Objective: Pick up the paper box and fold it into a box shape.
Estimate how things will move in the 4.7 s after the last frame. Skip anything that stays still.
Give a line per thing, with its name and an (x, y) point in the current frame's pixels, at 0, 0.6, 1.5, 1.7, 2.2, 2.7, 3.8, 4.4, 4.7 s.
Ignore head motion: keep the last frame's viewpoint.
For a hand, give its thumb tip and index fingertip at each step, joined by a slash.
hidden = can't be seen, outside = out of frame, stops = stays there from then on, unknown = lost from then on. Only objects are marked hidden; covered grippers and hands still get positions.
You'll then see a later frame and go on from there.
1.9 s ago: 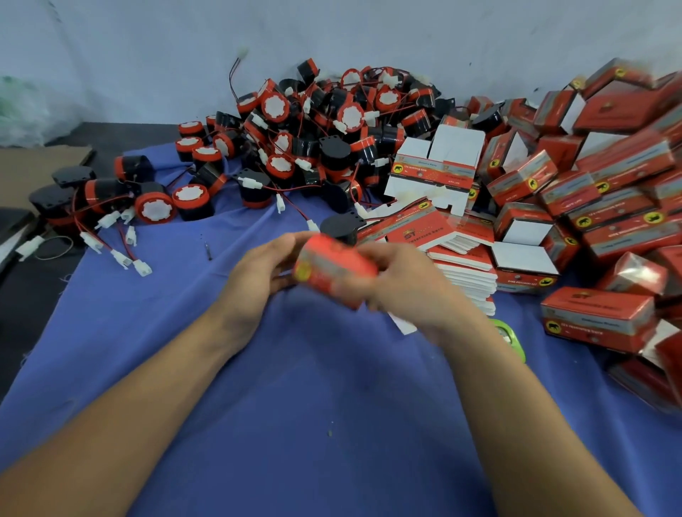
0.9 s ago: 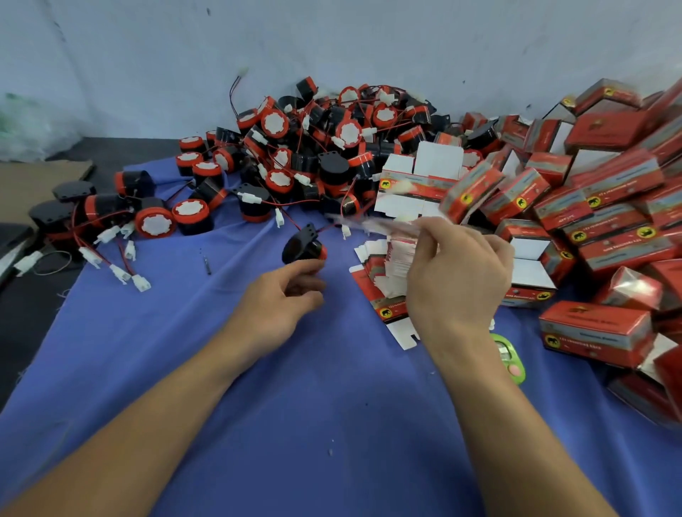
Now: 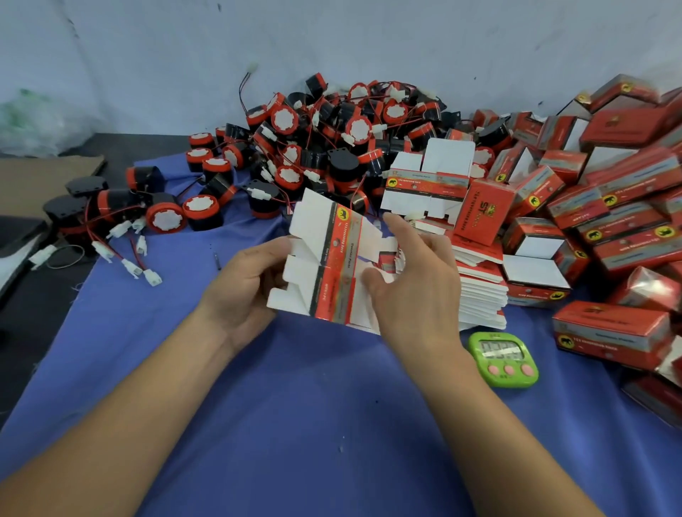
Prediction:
red paper box with white flaps: (337, 264) (331, 244) (336, 274) (334, 275) (331, 277) (338, 280) (341, 294) (340, 290) (338, 289)
left hand: (292, 242)/(314, 250) (292, 254)/(308, 244) (337, 259)/(301, 250) (334, 258)/(290, 206) (325, 271)/(332, 250) (307, 239)/(336, 234) (324, 276)/(345, 274) (337, 284)/(347, 255) (335, 271)/(336, 233)
right hand: (370, 267)/(387, 213) (324, 277)/(326, 265) (373, 242)/(372, 246) (367, 245)/(366, 247) (371, 248)/(357, 247) (362, 269)/(345, 252) (357, 267)/(344, 268) (344, 283)/(343, 258) (353, 256)/(343, 270)

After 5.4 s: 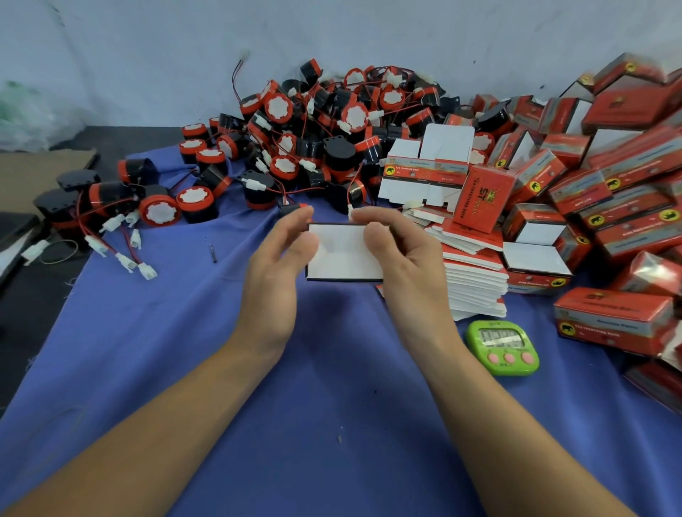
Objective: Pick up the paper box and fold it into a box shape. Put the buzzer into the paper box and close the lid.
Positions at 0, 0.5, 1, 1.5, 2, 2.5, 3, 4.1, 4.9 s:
red paper box with white flaps: (343, 253) (318, 251) (256, 248) (290, 254) (318, 266) (328, 265) (335, 289) (344, 284) (339, 283)
black and red wired buzzer: (293, 213) (293, 213) (293, 213) (370, 200) (332, 257) (314, 280) (321, 292) (334, 294) (328, 288)
left hand: (313, 235)/(313, 211) (332, 277)/(305, 223) (248, 282)/(256, 227) (278, 290)/(286, 234) (336, 301)/(334, 247) (320, 307)/(331, 248) (333, 282)/(336, 270) (341, 280)/(320, 251) (336, 282)/(339, 259)
right hand: (369, 228)/(350, 221) (359, 282)/(340, 212) (306, 234)/(318, 188) (357, 217)/(381, 199) (304, 273)/(342, 241) (343, 301)/(338, 303) (398, 268)/(382, 237) (368, 244)/(373, 237) (370, 286)/(353, 292)

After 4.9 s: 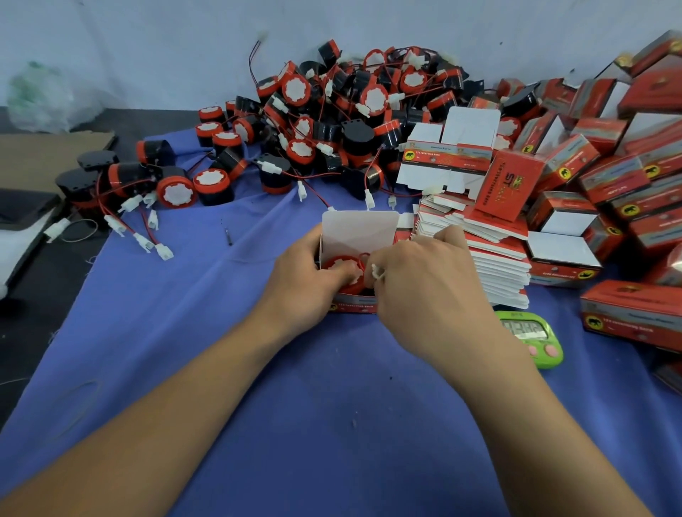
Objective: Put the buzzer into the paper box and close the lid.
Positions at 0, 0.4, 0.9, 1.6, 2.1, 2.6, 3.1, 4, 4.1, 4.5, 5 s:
left hand: (352, 267)/(356, 245) (352, 264)/(354, 241) (349, 263)/(354, 245) (355, 266)/(363, 251) (354, 263)/(358, 253) (354, 266)/(360, 249) (353, 265)/(359, 247) (356, 266)/(363, 246) (341, 259)/(369, 239) (354, 275)/(361, 251) (355, 274)/(364, 250)
right hand: (388, 272)/(371, 278) (407, 253)/(394, 255) (389, 282)/(391, 309) (388, 237)/(382, 241) (407, 215)/(395, 216) (380, 246)/(389, 242) (391, 261)/(379, 264) (375, 274)/(369, 263) (380, 283)/(372, 265) (391, 248)/(368, 239) (386, 248)/(381, 233)

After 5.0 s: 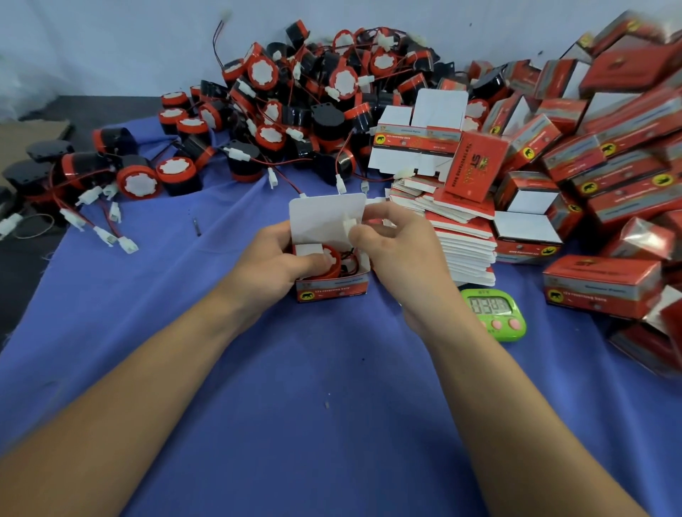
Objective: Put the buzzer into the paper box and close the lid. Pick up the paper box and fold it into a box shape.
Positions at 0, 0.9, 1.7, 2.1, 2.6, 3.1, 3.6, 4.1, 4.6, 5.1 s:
red paper box with white flaps: (330, 258) (315, 247) (320, 269) (318, 276) (321, 282) (321, 283) (320, 279) (650, 57) (578, 78) (578, 78)
red paper box with white flaps: (417, 139) (417, 139) (417, 139) (417, 139) (417, 139) (417, 139) (417, 139) (417, 139) (417, 139) (404, 131)
left hand: (327, 259)/(335, 235) (333, 241)/(300, 217) (305, 266)/(332, 238) (300, 287)/(324, 263) (306, 277)/(325, 257) (304, 267)/(322, 262) (309, 272)/(320, 230) (314, 260)/(324, 240) (386, 179)/(389, 193) (325, 198)/(346, 202)
right hand: (356, 232)/(350, 217) (335, 259)/(338, 244) (340, 263)/(324, 239) (343, 284)/(317, 251) (333, 283)/(315, 254) (338, 272)/(320, 257) (317, 306)/(319, 256) (427, 188)/(441, 150) (402, 212)/(433, 198) (386, 175)/(378, 162)

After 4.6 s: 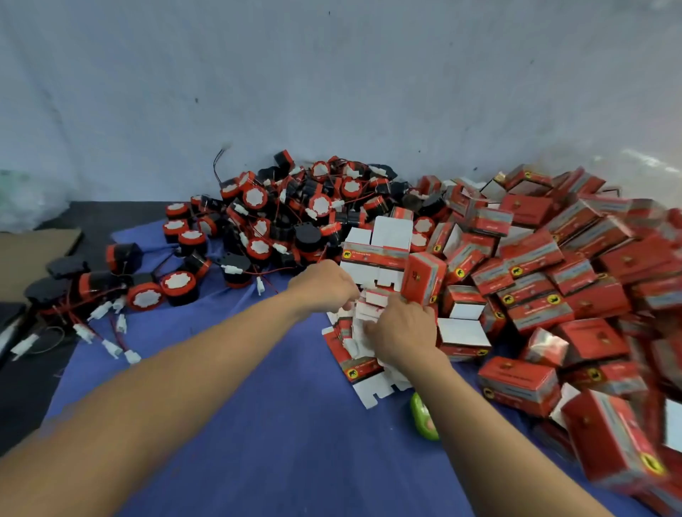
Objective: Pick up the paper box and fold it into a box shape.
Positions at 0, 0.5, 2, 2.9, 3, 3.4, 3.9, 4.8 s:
red paper box with white flaps: (375, 257) (365, 260) (315, 325) (307, 333) (308, 335) stops
left hand: (353, 295)/(356, 306) (304, 313)/(322, 318) (302, 294)/(294, 335) (277, 296)/(287, 320) (285, 301)/(306, 321) (275, 293)/(291, 308) (276, 300)/(299, 298) (304, 325)/(303, 314)
right hand: (367, 318)/(392, 303) (353, 295)/(347, 281) (338, 322)/(329, 312) (313, 339)/(320, 295) (303, 340)/(310, 304) (335, 363)/(307, 316) (318, 341)/(321, 324) (318, 345)/(331, 332)

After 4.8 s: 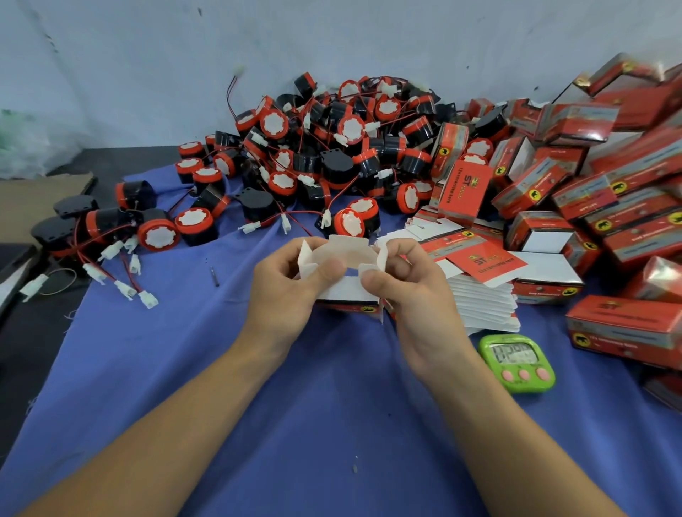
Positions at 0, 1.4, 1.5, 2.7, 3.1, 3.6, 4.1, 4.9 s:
red paper box with white flaps: (344, 279) (362, 299) (363, 299) (353, 299) (337, 301) (330, 251) (303, 262) (332, 271)
black and red wired buzzer: (347, 224) (347, 224) (347, 224) (347, 224) (347, 224) (345, 223) (343, 222) (328, 348)
left hand: (341, 255)/(338, 243) (342, 282)/(366, 274) (330, 285)/(365, 279) (341, 278)/(359, 268) (327, 257)/(335, 231) (360, 291)/(326, 250) (311, 305)/(303, 253) (326, 292)/(335, 276)
right hand: (359, 279)/(375, 264) (384, 279)/(367, 268) (371, 275)/(365, 269) (380, 263)/(351, 263) (360, 269)/(329, 267) (373, 297)/(337, 252) (344, 242)/(341, 208) (326, 264)/(330, 284)

